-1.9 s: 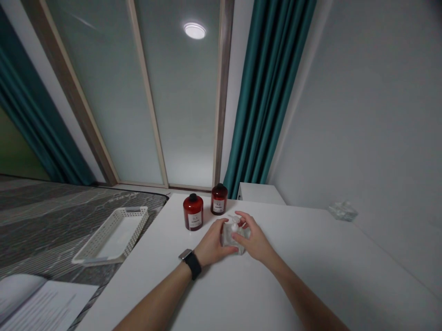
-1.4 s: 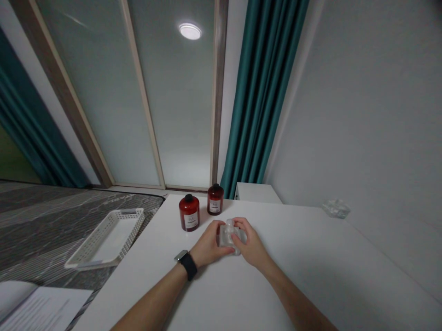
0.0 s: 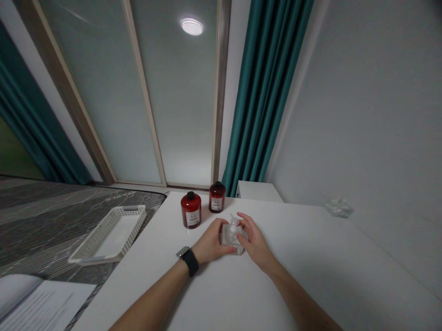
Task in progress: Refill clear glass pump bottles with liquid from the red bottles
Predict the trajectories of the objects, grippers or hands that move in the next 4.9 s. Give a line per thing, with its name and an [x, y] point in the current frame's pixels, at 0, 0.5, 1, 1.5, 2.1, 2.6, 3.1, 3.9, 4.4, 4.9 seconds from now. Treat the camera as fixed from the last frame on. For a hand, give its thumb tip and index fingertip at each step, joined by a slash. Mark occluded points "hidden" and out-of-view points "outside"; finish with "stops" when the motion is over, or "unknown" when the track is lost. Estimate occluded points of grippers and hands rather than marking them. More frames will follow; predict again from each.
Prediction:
left hand: [235, 250]/[230, 227] [235, 250]/[230, 228] [234, 251]/[232, 226] [228, 247]/[230, 225] [228, 248]/[230, 225] [229, 248]/[230, 226] [229, 248]/[229, 226] [225, 240]/[226, 226] [224, 239]/[226, 226] [221, 230]/[223, 223]
right hand: [236, 233]/[237, 214] [236, 234]/[238, 213] [236, 236]/[237, 214] [236, 235]/[237, 213] [233, 233]/[236, 214] [233, 233]/[236, 214] [232, 233]/[238, 211] [240, 234]/[238, 215] [239, 248]/[236, 218] [241, 241]/[236, 225]

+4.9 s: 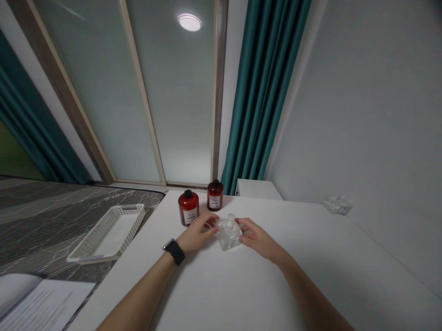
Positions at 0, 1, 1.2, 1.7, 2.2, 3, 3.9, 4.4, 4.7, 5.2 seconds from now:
clear square glass pump bottle: [229, 234] [224, 234] [224, 235] [224, 236] [228, 236] [272, 225] [294, 213] [305, 208] [315, 204] [323, 200]
left hand: [218, 227]/[220, 220] [228, 232]/[221, 230] [228, 231]/[221, 231] [225, 239]/[225, 221] [222, 247]/[224, 226] [269, 235]/[269, 218] [291, 225]/[290, 211] [303, 217]/[300, 204] [314, 214]/[308, 201] [323, 209]/[316, 195]
right hand: [237, 238]/[233, 223] [225, 253]/[230, 216] [226, 253]/[228, 217] [231, 256]/[227, 222] [262, 212]/[258, 209] [284, 225]/[281, 219] [307, 216]/[303, 210] [329, 216]/[329, 211] [353, 226]/[357, 219] [353, 224]/[357, 219]

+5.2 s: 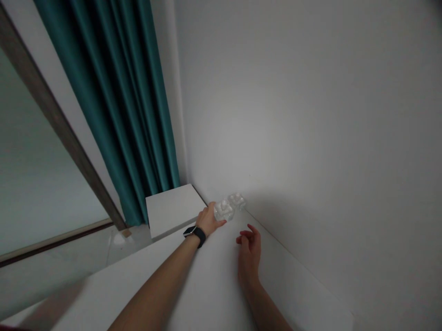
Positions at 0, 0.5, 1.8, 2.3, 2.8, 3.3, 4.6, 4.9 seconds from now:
left hand: [225, 221]/[217, 205] [230, 218]/[222, 203] [229, 219]/[234, 209] [219, 215]/[219, 205] [224, 223]/[223, 208] [231, 217]/[221, 202] [230, 218]/[221, 204] [226, 226]/[223, 213]

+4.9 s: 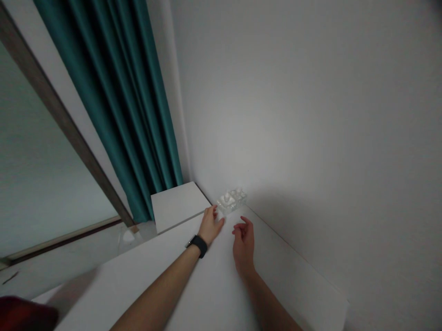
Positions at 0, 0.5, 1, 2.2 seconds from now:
left hand: [223, 219]/[219, 207] [195, 241]/[197, 233] [125, 298]/[130, 282] outside
right hand: [238, 229]/[240, 219] [236, 231]/[238, 220] [186, 253]/[187, 238] outside/[58, 292]

